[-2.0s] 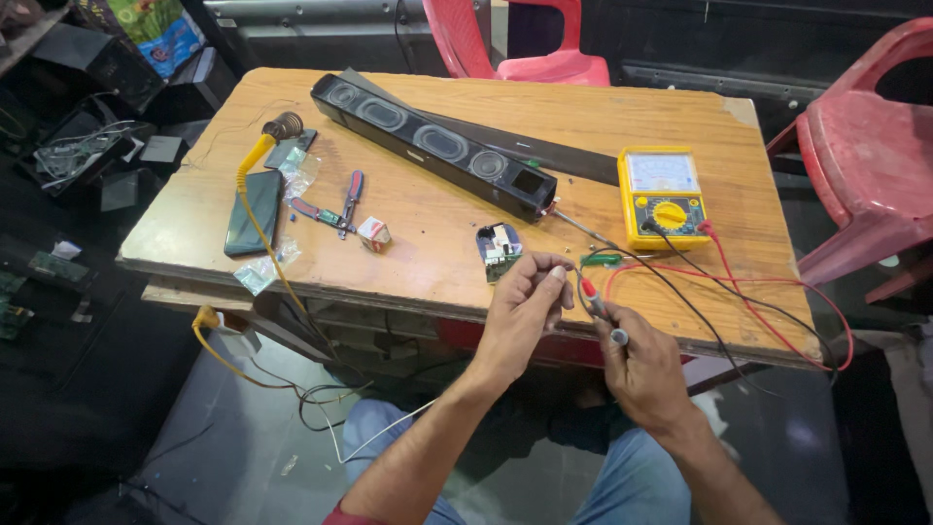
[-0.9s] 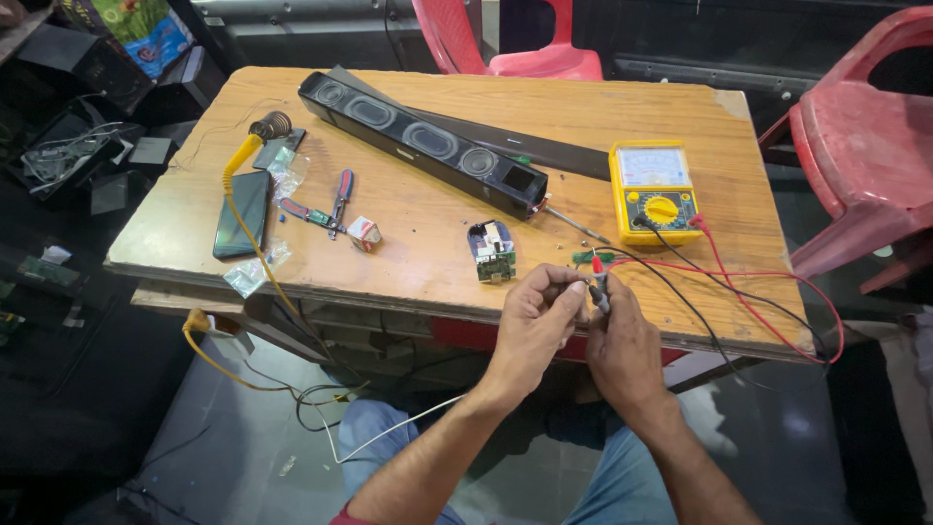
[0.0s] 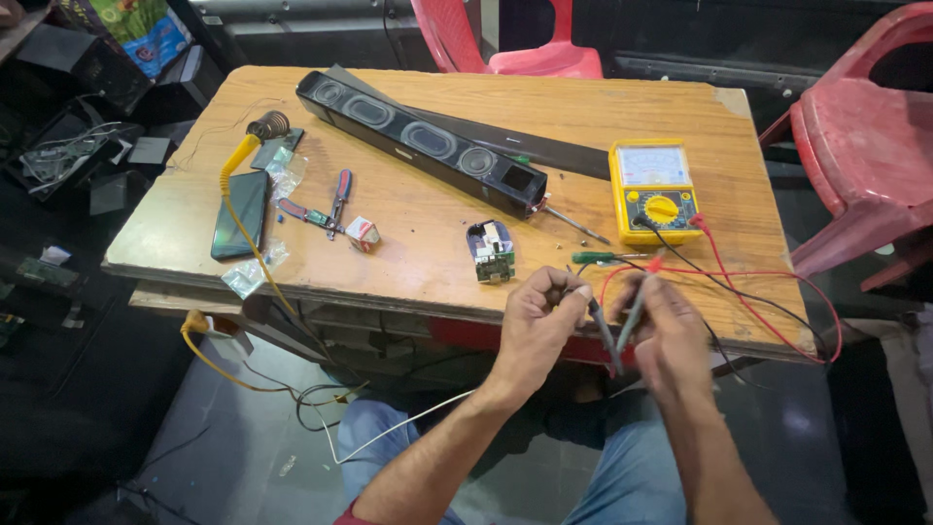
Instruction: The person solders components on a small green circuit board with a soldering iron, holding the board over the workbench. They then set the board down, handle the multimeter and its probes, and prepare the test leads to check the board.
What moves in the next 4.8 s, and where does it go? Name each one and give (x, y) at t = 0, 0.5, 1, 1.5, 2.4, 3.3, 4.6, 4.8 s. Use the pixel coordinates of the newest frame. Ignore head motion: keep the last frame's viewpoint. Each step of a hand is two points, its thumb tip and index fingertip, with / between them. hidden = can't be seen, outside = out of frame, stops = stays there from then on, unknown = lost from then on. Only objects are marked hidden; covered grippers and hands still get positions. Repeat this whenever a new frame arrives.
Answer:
red multimeter probe: (636, 309) hidden hidden hidden hidden (599, 294) (603, 307) (599, 319)
black multimeter probe: (605, 334) (620, 327) (627, 338) (626, 339) (612, 333) (628, 270) hidden hidden
thin white cable: (394, 427) (391, 425) (397, 423) (399, 422) (389, 427) (381, 432) (375, 429) (370, 435)
small connector with thin wires: (585, 289) (594, 278) (608, 289) (607, 293) (590, 284) (589, 286) (579, 257) (578, 271)
left hand: (587, 289)/(585, 291) (595, 280)/(593, 281) (611, 295)/(608, 294) (615, 298)/(611, 298) (590, 286)/(589, 288) (581, 288)/(584, 285) (579, 260)/(584, 262) (580, 279)/(585, 273)
right hand: (654, 279)/(631, 275) (658, 259)/(648, 264) (620, 288)/(613, 277) (620, 291)/(614, 284) (638, 289)/(624, 285) (597, 305)/(594, 289) (653, 234)/(645, 227) (625, 258)/(617, 245)

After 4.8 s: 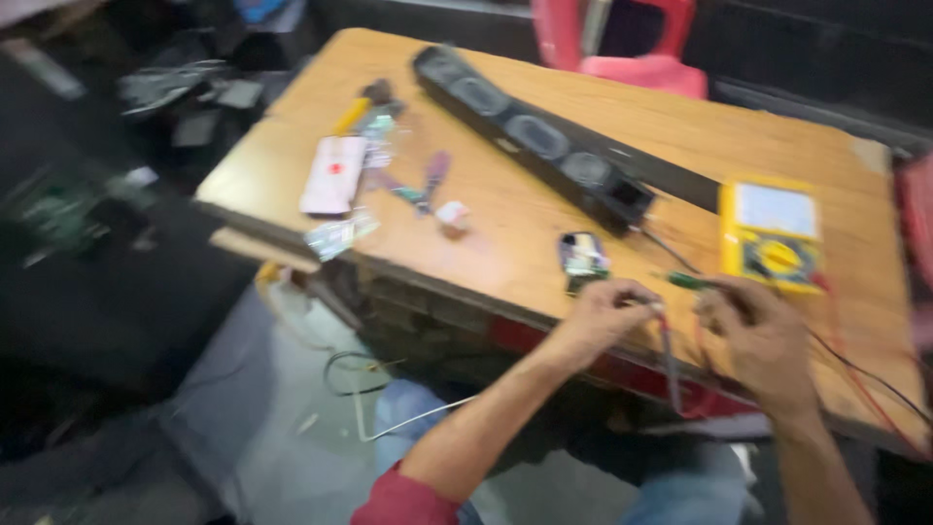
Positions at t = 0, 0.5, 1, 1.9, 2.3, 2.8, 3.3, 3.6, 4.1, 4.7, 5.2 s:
red multimeter probe: (668, 357) (684, 361) (689, 363) (689, 363) (689, 362) (689, 365) (691, 354) (712, 310) (676, 315) (683, 297) (682, 297)
thin white cable: (408, 421) (416, 419) (412, 424) (413, 422) (411, 424) (408, 426) (409, 426) (429, 407) (377, 391) hidden hidden
small connector with thin wires: (655, 303) (654, 312) (650, 315) (646, 317) (646, 317) (648, 316) (639, 301) (645, 273) hidden hidden hidden
left hand: (656, 311)/(661, 306) (652, 320)/(655, 318) (646, 325)/(650, 322) (645, 327)/(649, 322) (646, 325)/(649, 323) (646, 322)/(649, 319) (640, 304)/(641, 304) (648, 277)/(645, 278) (364, 242)/(365, 230) (344, 212)/(328, 165) (358, 219)/(346, 175)
right hand: (712, 301)/(706, 285) (671, 316)/(668, 307) (656, 316)/(655, 315) (656, 313)/(652, 315) (658, 310)/(650, 320) (662, 305)/(653, 320) (676, 294)/(685, 273) (643, 326)/(653, 284) (680, 284)/(699, 261) (706, 265)/(716, 254) (716, 264)/(716, 259)

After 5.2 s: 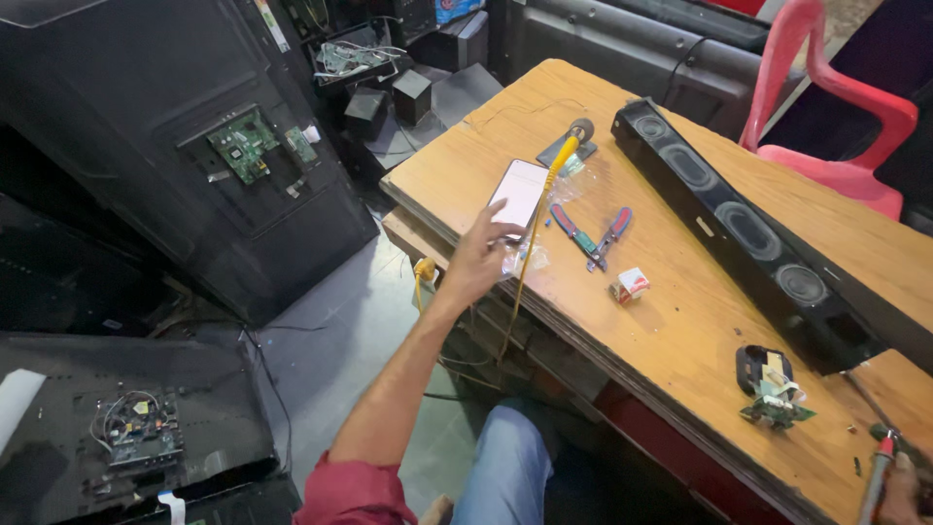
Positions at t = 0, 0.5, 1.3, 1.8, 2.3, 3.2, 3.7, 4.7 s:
red multimeter probe: (878, 474) (874, 482) (916, 507) stops
black multimeter probe: hidden hidden (914, 503) outside outside stops
small connector with thin wires: hidden hidden (655, 414) (686, 441) (714, 450) (735, 442) (734, 425) (714, 432)
left hand: (501, 245)/(506, 199) (490, 260)/(491, 231) (662, 406)/(664, 390) (694, 430)/(696, 411) (707, 465)/(713, 446) (723, 434)/(722, 436) (716, 423)/(714, 423) (707, 423)/(711, 420)
right hand: (884, 430)/(882, 422) (894, 446)/(883, 439) (899, 474)/(908, 462) (899, 479)/(907, 466) (737, 460)/(733, 431) (749, 445)/(750, 453) (753, 451)/(759, 437) (722, 446)/(720, 439)

